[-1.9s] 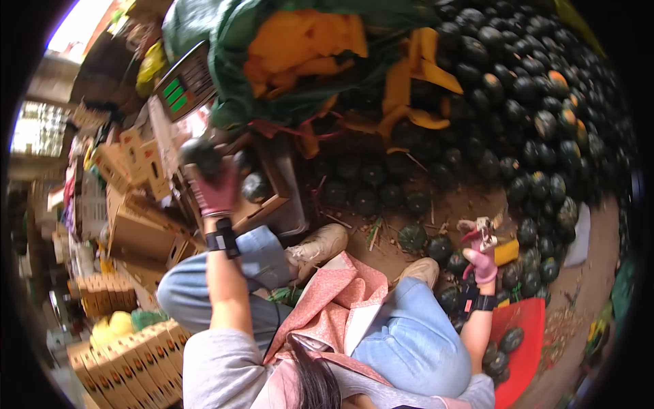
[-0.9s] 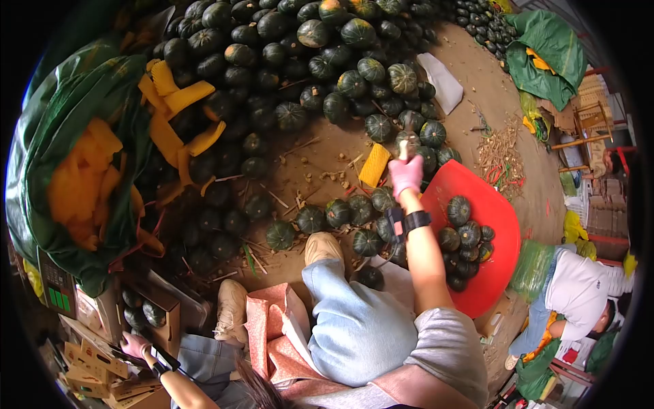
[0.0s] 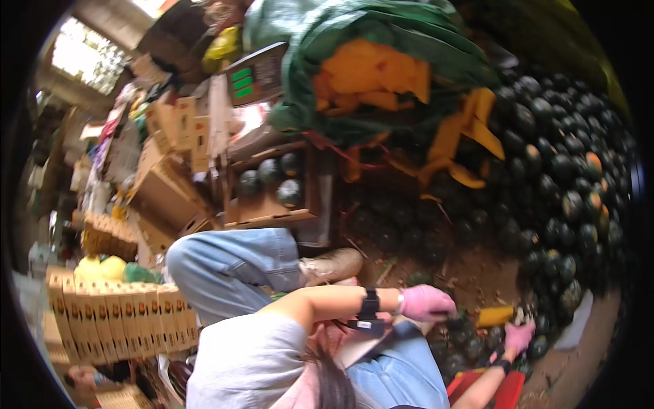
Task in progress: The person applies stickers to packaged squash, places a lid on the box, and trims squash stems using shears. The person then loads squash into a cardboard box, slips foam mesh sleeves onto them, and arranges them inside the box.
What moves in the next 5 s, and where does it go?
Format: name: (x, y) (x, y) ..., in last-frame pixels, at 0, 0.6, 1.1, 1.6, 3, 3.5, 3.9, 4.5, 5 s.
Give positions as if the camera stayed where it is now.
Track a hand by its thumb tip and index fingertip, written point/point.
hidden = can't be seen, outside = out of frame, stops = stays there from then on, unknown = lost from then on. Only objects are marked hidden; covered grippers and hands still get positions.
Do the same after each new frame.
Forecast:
pruning shears with red handles: (520, 317) (524, 325) (559, 359) (589, 264) (598, 244) (586, 269) (535, 286) (546, 317) (523, 361)
ribbed green squash: hidden hidden hidden hidden hidden hidden hidden (518, 261) (531, 135)
left hand: (440, 318)/(450, 312) (430, 276)/(434, 272) (418, 255)/(423, 250) (451, 247)/(453, 246) (475, 174)/(473, 171) (485, 229)/(480, 226) (496, 236)/(504, 221) (514, 271)/(517, 251) (495, 98)/(524, 92)
right hand: (510, 327)/(529, 320) (515, 321)/(517, 324) (547, 351)/(546, 355) (574, 266)/(579, 274) (592, 252)/(592, 237) (576, 274)/(580, 264) (524, 294)/(518, 278) (527, 318)/(530, 304) (501, 358)/(517, 343)

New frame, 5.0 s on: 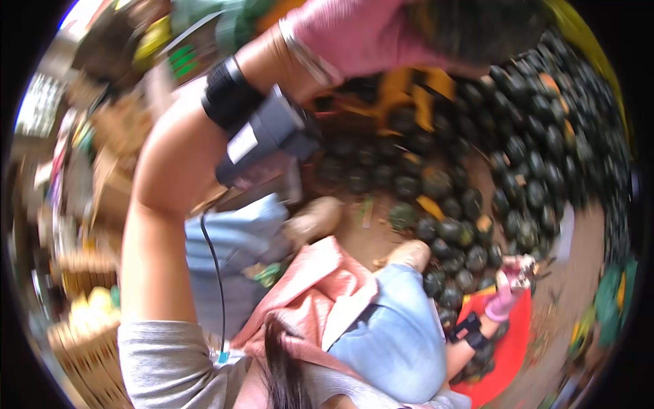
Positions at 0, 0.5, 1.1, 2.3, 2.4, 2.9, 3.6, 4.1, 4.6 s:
pruning shears with red handles: (527, 271) (531, 226) (376, 201) (235, 117) (228, 124) (288, 116) (454, 183) (448, 181) (436, 168)
ribbed green squash: (480, 26) (70, 222) (206, 172) (210, 177) (198, 183) (198, 186) (198, 186) (198, 186) (223, 179)
green squash with yellow patch: (227, 144) (227, 144) (227, 144) (242, 142) (239, 147) stops
left hand: outside (68, 232)/(58, 219) (201, 171)/(208, 160) (228, 187)/(229, 184) (226, 188)/(225, 188) (207, 222)/(202, 219) (188, 181)/(193, 188) (206, 181)/(196, 168) (230, 190)/(223, 165)
right hand: (504, 272)/(515, 255) (517, 254)/(544, 206) (384, 216)/(378, 186) (222, 143)/(235, 127) (221, 149)/(235, 128) (290, 136)/(296, 115) (437, 178)/(441, 198) (427, 181)/(452, 194) (418, 174)/(443, 175)

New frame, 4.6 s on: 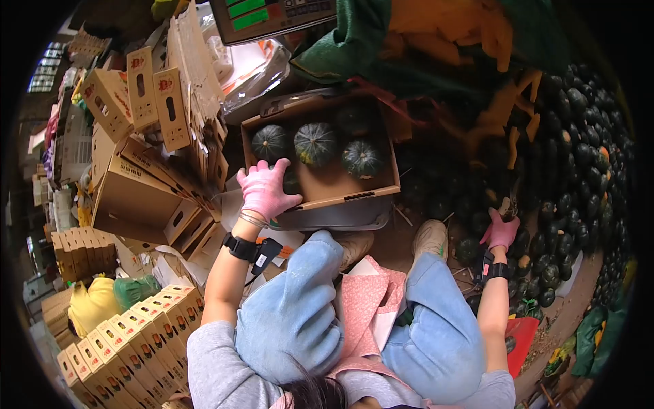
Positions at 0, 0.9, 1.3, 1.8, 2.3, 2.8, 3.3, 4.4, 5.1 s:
pruning shears with red handles: (508, 208) (514, 213) (511, 208) (507, 206) (502, 212) (500, 212) (473, 222) (518, 179) (536, 195)
ribbed green squash: (285, 182) (369, 146) (366, 146) (366, 146) (346, 186) (358, 183) stops
small dark green squash: (355, 119) (355, 119) (355, 119) (355, 119) (355, 119) (355, 119) (355, 119) (356, 129) (458, 148)
small mottled green squash: (362, 158) (362, 158) (342, 185) (285, 174) (269, 186) stops
large dark green squash: hidden hidden hidden hidden hidden hidden hidden (496, 180) (510, 184)
open cardboard box: (320, 151) (320, 151) (320, 151) (320, 151) (320, 151) (311, 166) stops
left hand: (294, 198)/(284, 162) (385, 146)/(379, 122) (361, 170)/(348, 125) (297, 197)/(313, 175) (346, 206)/(339, 168) (324, 218)/(326, 210) (284, 201)/(280, 164) (362, 147)/(355, 108) (458, 143)/(451, 127)
right hand: (492, 209)/(510, 214) (500, 211)/(515, 216) (497, 211)/(513, 214) (491, 214)/(509, 211) (488, 220)/(508, 210) (487, 219)/(506, 208) (471, 236)/(485, 222) (509, 170)/(501, 177) (516, 190)/(516, 183)

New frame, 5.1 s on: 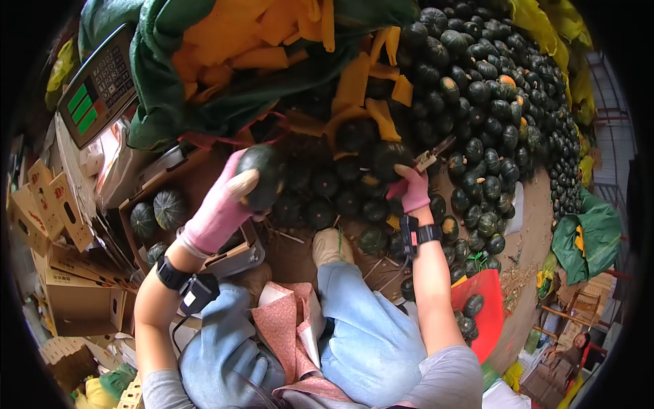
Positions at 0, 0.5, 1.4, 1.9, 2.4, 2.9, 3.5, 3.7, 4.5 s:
pruning shears with red handles: (426, 161) (353, 222) (360, 166) (375, 187) hidden hidden hidden hidden hidden
large dark green squash: (391, 162) (284, 209) (199, 186) stops
yellow foam mesh sleeve: hidden hidden hidden (328, 125) (329, 126) (241, 224) (184, 203) (165, 213) (178, 260)
left hand: (252, 173)/(265, 148) (267, 208)/(274, 171) (171, 206)/(164, 181) (219, 266)/(213, 256) (260, 284)/(262, 276) (257, 256)/(240, 243) (195, 218)/(194, 200) (155, 221)/(153, 199) (154, 234)/(174, 229)
right hand: (399, 166)/(398, 158) (314, 251)/(315, 193) (334, 197)/(348, 160) (363, 191)/(394, 170) (324, 136)/(343, 125) (261, 196)/(264, 206) (223, 202)/(213, 184) (223, 193)/(200, 177) (202, 239)/(195, 236)

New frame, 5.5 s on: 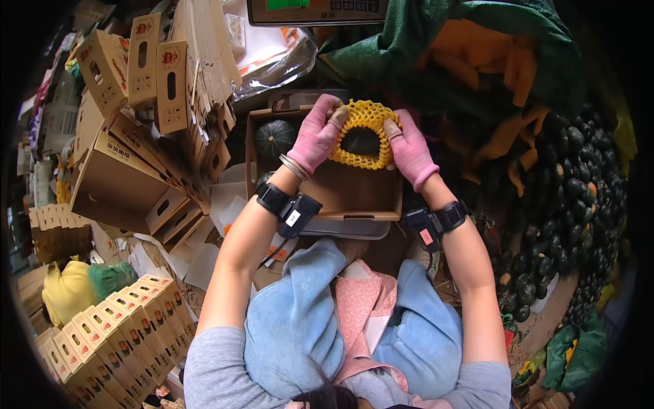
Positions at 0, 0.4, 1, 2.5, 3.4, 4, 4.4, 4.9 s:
ribbed green squash: (361, 142) (368, 133) (374, 144) (355, 193) stops
large dark green squash: hidden hidden hidden (377, 140) (401, 199) stops
yellow foam mesh sleeve: (363, 134) (367, 130) (373, 144) (384, 185) stops
yellow foam mesh sleeve: hidden hidden hidden hidden (427, 224) (417, 214) (425, 223) (385, 250)
left hand: (346, 111)/(343, 111) (348, 101)/(345, 98) (363, 147)/(362, 119) (369, 167)/(368, 126) (432, 244)/(426, 225) (400, 199)/(408, 200) (416, 232)/(419, 215) (367, 230)/(375, 234)
right hand: (385, 124)/(385, 121) (395, 107)/(395, 103) (398, 142)/(388, 122) (420, 156)/(421, 158) (436, 244)/(437, 225) (441, 230)/(431, 207) (418, 216)/(425, 207) (419, 252)/(399, 247)

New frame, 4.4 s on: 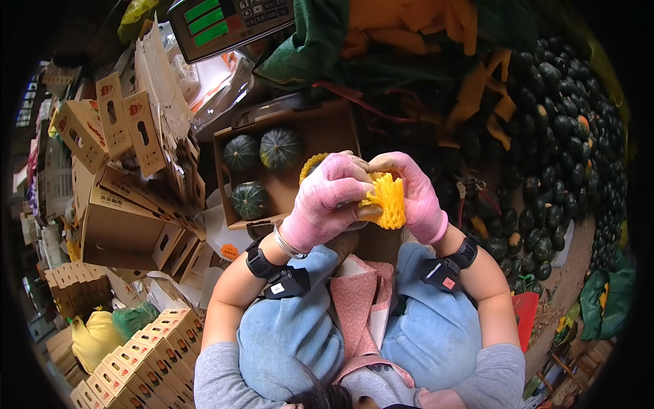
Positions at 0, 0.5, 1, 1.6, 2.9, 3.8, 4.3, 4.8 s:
green squash with yellow patch: (279, 149) (279, 149) (279, 149) (279, 149) (273, 146) (272, 154) (282, 182) hidden
large dark green squash: (333, 182) (333, 182) (334, 176) (327, 181) (307, 125) (313, 145) (319, 143) (319, 143)
yellow foam mesh sleeve: (384, 200) (353, 237) (334, 185) (328, 176) (305, 121) (309, 145) (319, 142) (319, 142)
left hand: (374, 212)/(369, 193) (322, 221)/(337, 223) (311, 181)/(309, 169) (299, 159)/(301, 157) (292, 149)/(286, 128) (287, 149)/(286, 121) (286, 197)/(286, 145) (357, 197)/(359, 170)
right hand: (375, 195)/(377, 184) (387, 232)/(368, 231) (357, 173)/(357, 161) (347, 147)/(352, 145) (300, 151)/(311, 98) (311, 169)/(316, 121) (438, 141)/(441, 123) (424, 162)/(429, 165)

